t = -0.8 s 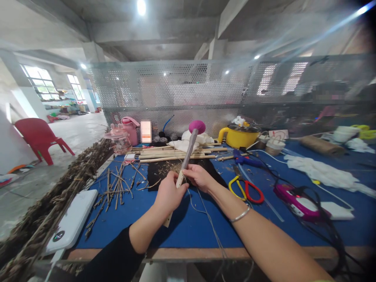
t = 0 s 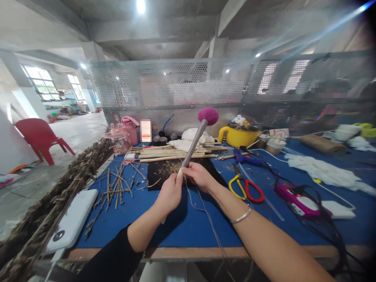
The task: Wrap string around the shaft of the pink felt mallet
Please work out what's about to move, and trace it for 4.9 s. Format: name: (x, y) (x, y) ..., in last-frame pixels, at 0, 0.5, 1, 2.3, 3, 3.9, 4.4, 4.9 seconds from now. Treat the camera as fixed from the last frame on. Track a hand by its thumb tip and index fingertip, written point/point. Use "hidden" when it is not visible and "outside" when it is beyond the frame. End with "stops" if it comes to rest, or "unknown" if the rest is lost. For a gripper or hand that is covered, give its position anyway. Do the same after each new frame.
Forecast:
left hand: (183, 175)/(183, 184) (188, 181)/(185, 184) (184, 176)/(184, 182) (186, 180)/(183, 186) (185, 175)/(183, 186) (187, 182)/(181, 184) (189, 177)/(185, 184) (188, 185)/(182, 186)

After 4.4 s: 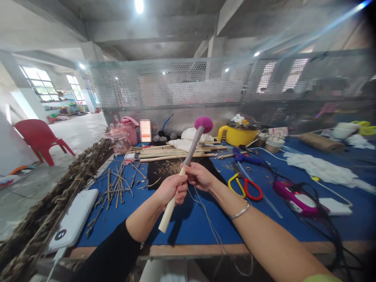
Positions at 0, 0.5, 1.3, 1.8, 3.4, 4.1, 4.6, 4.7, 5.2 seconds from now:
left hand: (189, 175)/(184, 182) (188, 183)/(182, 184) (187, 176)/(183, 182) (184, 176)/(182, 181) (182, 175)/(180, 183) (184, 178)/(179, 183) (184, 170)/(187, 179) (186, 173)/(186, 180) (187, 174)/(185, 179)

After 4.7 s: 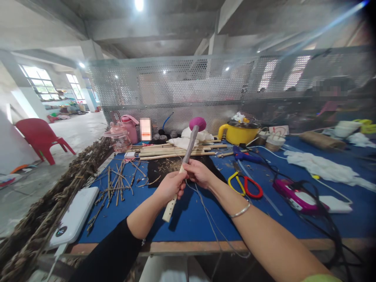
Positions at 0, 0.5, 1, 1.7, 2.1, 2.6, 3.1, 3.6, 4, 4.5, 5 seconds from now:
thin grey string: (203, 205) (203, 206) (207, 213) (208, 217) (209, 214) (209, 212) (208, 211) (209, 211) (208, 213) (209, 218) (207, 214)
left hand: (186, 171)/(186, 178) (187, 171)/(185, 177) (186, 174)/(183, 179) (188, 172)/(185, 182) (190, 178)/(187, 182) (191, 177)/(187, 181) (191, 172)/(193, 178) (191, 172)/(193, 178) (188, 172)/(193, 179) (182, 174)/(182, 180) (181, 169)/(182, 178)
right hand: (181, 165)/(184, 168) (183, 164)/(185, 166) (182, 167)/(186, 169) (183, 168)/(188, 170) (183, 167)/(188, 168) (185, 166)/(189, 167) (186, 164)/(189, 167) (187, 164)/(191, 167) (186, 165)/(188, 168) (180, 175)/(182, 176) (180, 172)/(181, 172)

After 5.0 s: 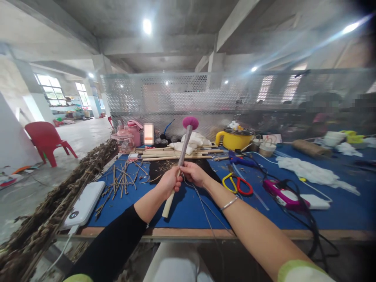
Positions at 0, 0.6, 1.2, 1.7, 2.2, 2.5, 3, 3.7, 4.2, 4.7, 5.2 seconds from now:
left hand: (181, 166)/(182, 173) (184, 166)/(186, 176) (184, 167)/(186, 176) (183, 170)/(180, 174) (185, 168)/(186, 174) (186, 173)/(184, 177) (184, 173)/(180, 175) (185, 175)/(179, 175) (184, 172)/(184, 178) (185, 171)/(180, 171) (187, 177)/(179, 176)

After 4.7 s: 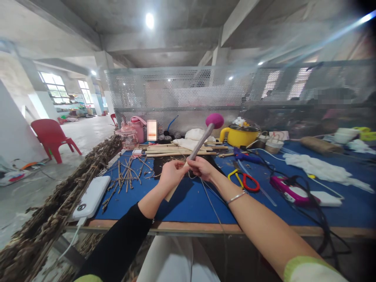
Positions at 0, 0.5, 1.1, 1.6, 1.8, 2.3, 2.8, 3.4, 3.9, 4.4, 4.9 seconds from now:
left hand: (189, 167)/(185, 167) (192, 173)/(184, 172) (190, 172)/(184, 173) (188, 166)/(187, 176) (189, 170)/(185, 174) (187, 166)/(186, 174) (186, 172)/(185, 175) (187, 171)/(185, 173) (189, 166)/(189, 174) (187, 170)/(182, 175) (187, 170)/(186, 175)

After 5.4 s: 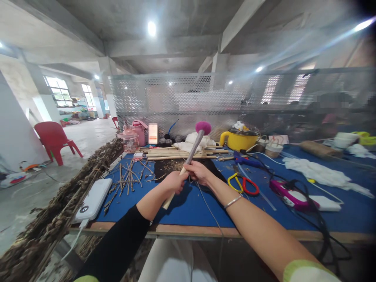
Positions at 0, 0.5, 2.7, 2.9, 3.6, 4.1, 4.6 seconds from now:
wooden mallet with pink felt head: (187, 163) (188, 162) (169, 156) stops
thin grey string: (208, 206) (209, 206) (203, 196) (201, 193) (203, 186) (213, 165) (256, 173)
left hand: (187, 174)/(185, 181) (188, 173)/(187, 178) (170, 158)/(171, 164) stops

